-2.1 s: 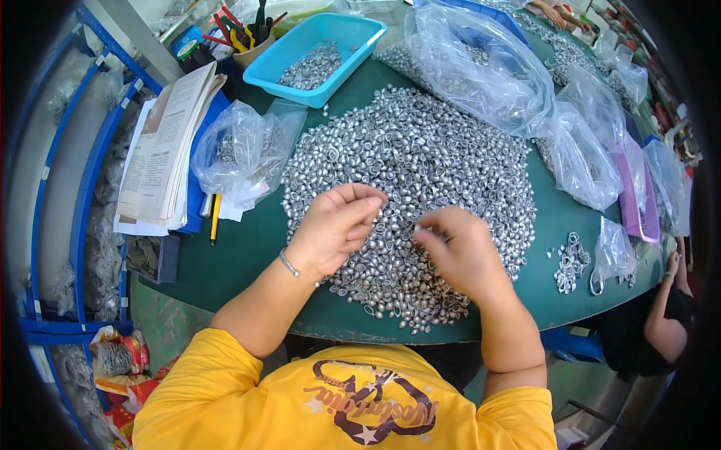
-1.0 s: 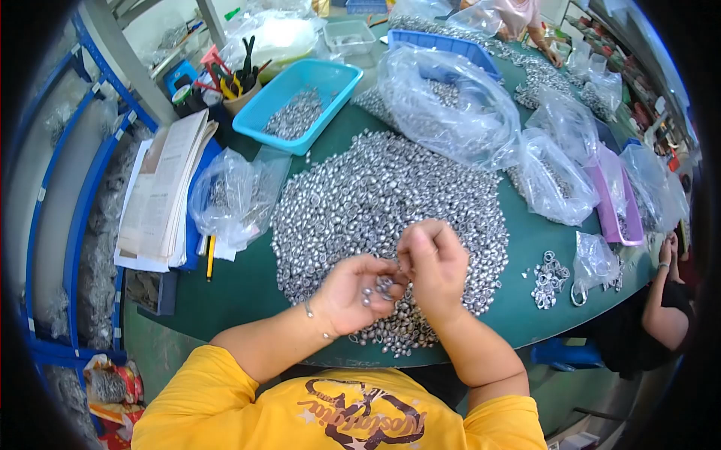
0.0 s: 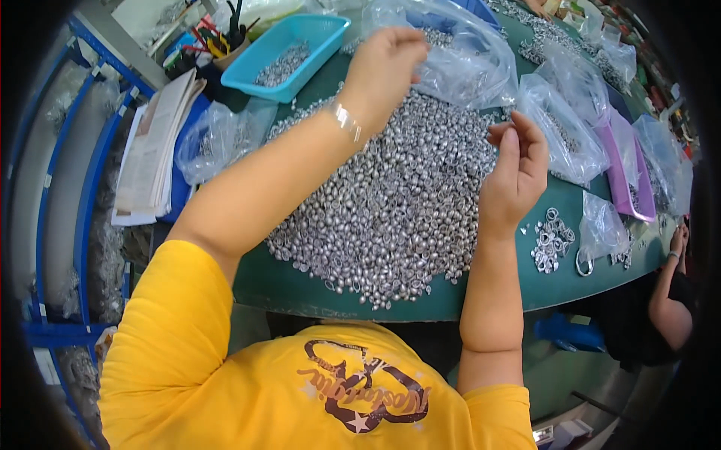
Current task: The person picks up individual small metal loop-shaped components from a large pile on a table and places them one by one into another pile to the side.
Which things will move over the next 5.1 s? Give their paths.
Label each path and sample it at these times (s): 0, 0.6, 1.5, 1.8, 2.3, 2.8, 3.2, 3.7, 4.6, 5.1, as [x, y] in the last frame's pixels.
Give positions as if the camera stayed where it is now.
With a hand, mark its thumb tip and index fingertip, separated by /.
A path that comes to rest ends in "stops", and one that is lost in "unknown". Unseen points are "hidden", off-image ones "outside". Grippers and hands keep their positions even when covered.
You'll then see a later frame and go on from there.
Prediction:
large pile of silver metal caps: [389, 200] [369, 172] [374, 154] [373, 155] [381, 150] [377, 155] stops
small oval metal loop: hidden hidden [394, 249] [394, 250] [404, 247] [371, 269] hidden hidden hidden hidden
left hand: [428, 52]/[427, 42] [366, 277]/[376, 217] [346, 198]/[352, 138] [305, 268]/[291, 198] [350, 221]/[346, 168] [357, 265]/[354, 259] [191, 137]/[191, 134] [233, 151]/[232, 145] [310, 230]/[308, 215] [308, 216]/[312, 216]
right hand: [514, 135]/[514, 118] [393, 275]/[386, 219] [421, 191]/[409, 162] [406, 257]/[406, 251] [412, 253]/[411, 249] [389, 274]/[393, 271] [369, 242]/[361, 232] [364, 232]/[360, 229] [381, 242]/[379, 232] [406, 231]/[398, 231]

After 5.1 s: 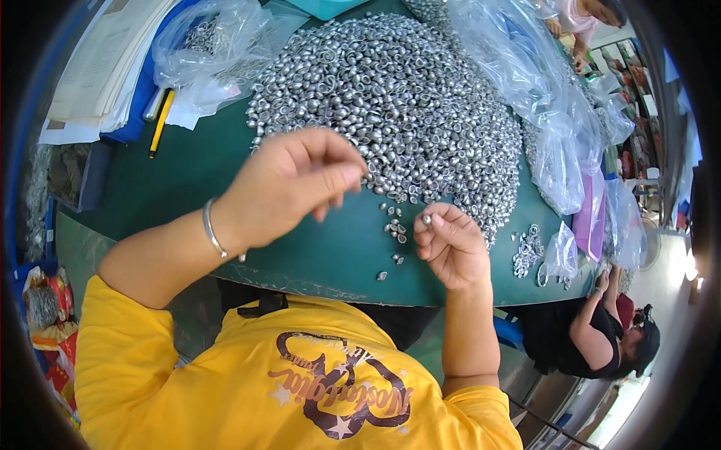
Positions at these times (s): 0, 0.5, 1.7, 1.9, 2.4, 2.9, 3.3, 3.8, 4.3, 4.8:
silver metal cap: [427, 219] hidden [376, 244] [376, 243] [375, 235] hidden hidden hidden hidden hidden
silver metal cap: hidden hidden [393, 251] [388, 250] [401, 248] [409, 249] [365, 268] hidden hidden hidden
left hand: [356, 175]/[359, 176] [369, 255]/[387, 266] [365, 236]/[376, 235] [366, 233]/[377, 233] [364, 224]/[378, 223] [369, 77]/[380, 82] [375, 247]/[398, 261] [384, 252]/[396, 256] [376, 249]/[378, 272] [376, 249]/[369, 267]
right hand: [438, 214]/[428, 211] [426, 250]/[425, 245] [393, 259]/[406, 245] [391, 257]/[406, 246] [405, 253]/[405, 243] [411, 257]/[429, 245] [417, 235]/[423, 224] [435, 237]/[427, 228] [393, 269]/[402, 252] [416, 264]/[423, 256]

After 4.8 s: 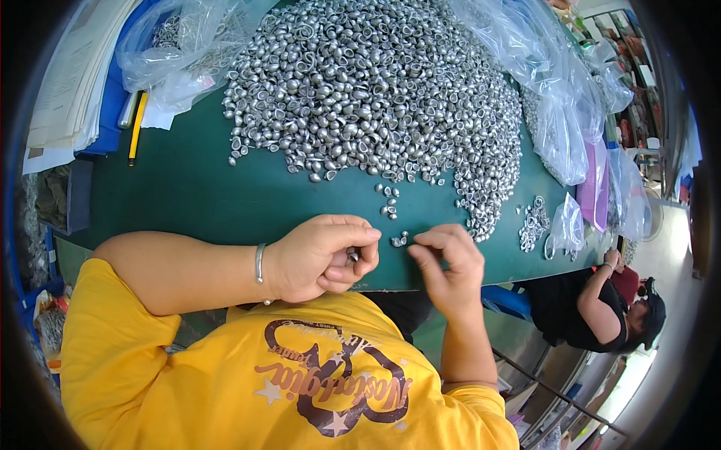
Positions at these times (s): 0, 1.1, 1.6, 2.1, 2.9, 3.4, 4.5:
few silver metal caps: [353, 254] [362, 269] [362, 266] [363, 270] [365, 272] [363, 276] hidden
left hand: [373, 236]/[368, 257] [381, 243]/[398, 268] [379, 241]/[390, 274] [382, 250]/[389, 279] [388, 252]/[390, 279] [390, 254]/[388, 281] unknown
right hand: [418, 247]/[425, 238] [440, 255]/[430, 247] [419, 248]/[423, 240] [409, 233]/[416, 226] [398, 215]/[401, 207] [405, 211]/[408, 206] [391, 194]/[395, 186]

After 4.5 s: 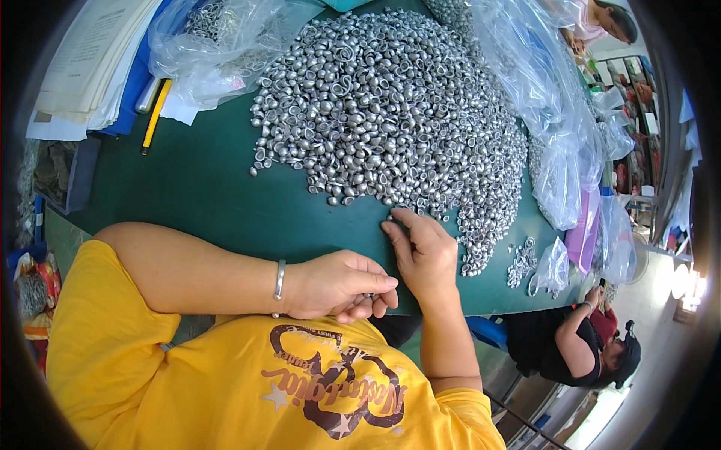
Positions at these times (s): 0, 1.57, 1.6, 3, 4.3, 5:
small oval metal loop: hidden [418, 231] [408, 229] [393, 226] stops
bunch of silver metal caps: hidden [444, 245] [439, 246] [430, 230] [429, 223] hidden
right hand: [399, 224]/[404, 218] [431, 239]/[431, 236] [421, 239]/[422, 236] [414, 219]/[415, 216] [404, 209]/[405, 204] [379, 213]/[384, 206]

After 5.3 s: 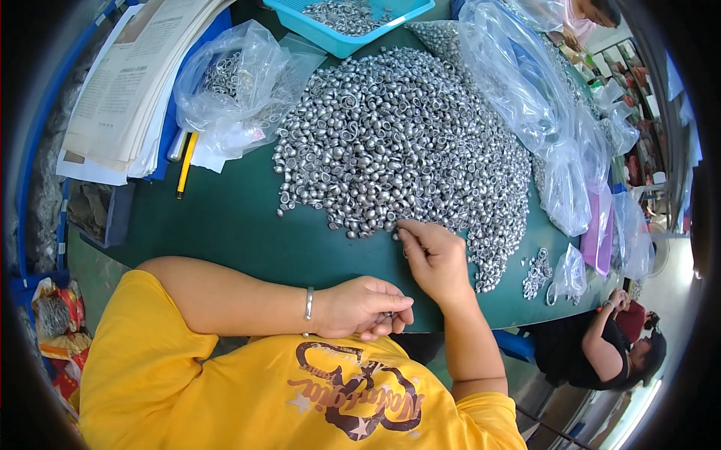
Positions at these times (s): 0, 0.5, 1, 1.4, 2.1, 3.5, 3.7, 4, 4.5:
bunch of silver metal caps: hidden hidden [452, 254] [438, 248] hidden hidden hidden hidden hidden
right hand: [406, 234]/[405, 224] [405, 240]/[402, 232] [449, 235]/[442, 241] [414, 245]/[414, 243] [423, 237]/[425, 233] [394, 245]/[394, 241] [379, 239]/[382, 229] [447, 234]/[443, 239] [435, 244]/[438, 237]

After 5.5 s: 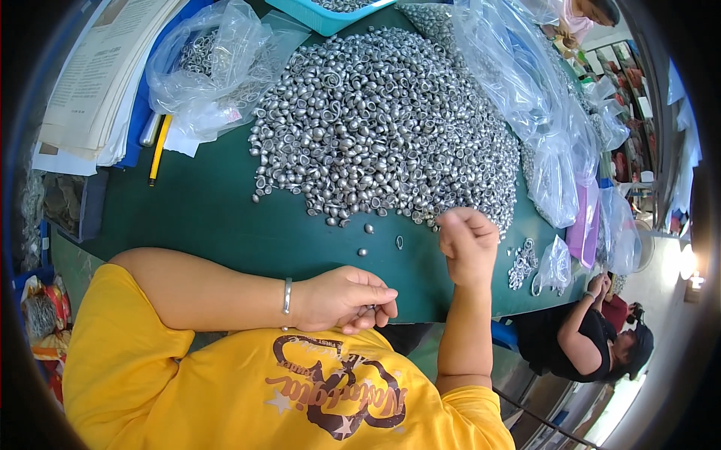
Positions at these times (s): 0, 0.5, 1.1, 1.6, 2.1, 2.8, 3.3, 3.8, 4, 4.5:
bunch of silver metal caps: hidden [461, 230] [450, 232] hidden hidden [465, 234] [427, 227] [451, 228] [462, 229] [444, 224]
right hand: [443, 216]/[440, 216] [458, 213]/[453, 217] [419, 218]/[421, 212] [407, 215]/[410, 208] [404, 217]/[405, 212] [451, 219]/[447, 219] [413, 219]/[413, 215] [415, 207]/[418, 206] [447, 210]/[444, 215] [425, 211]/[425, 205]

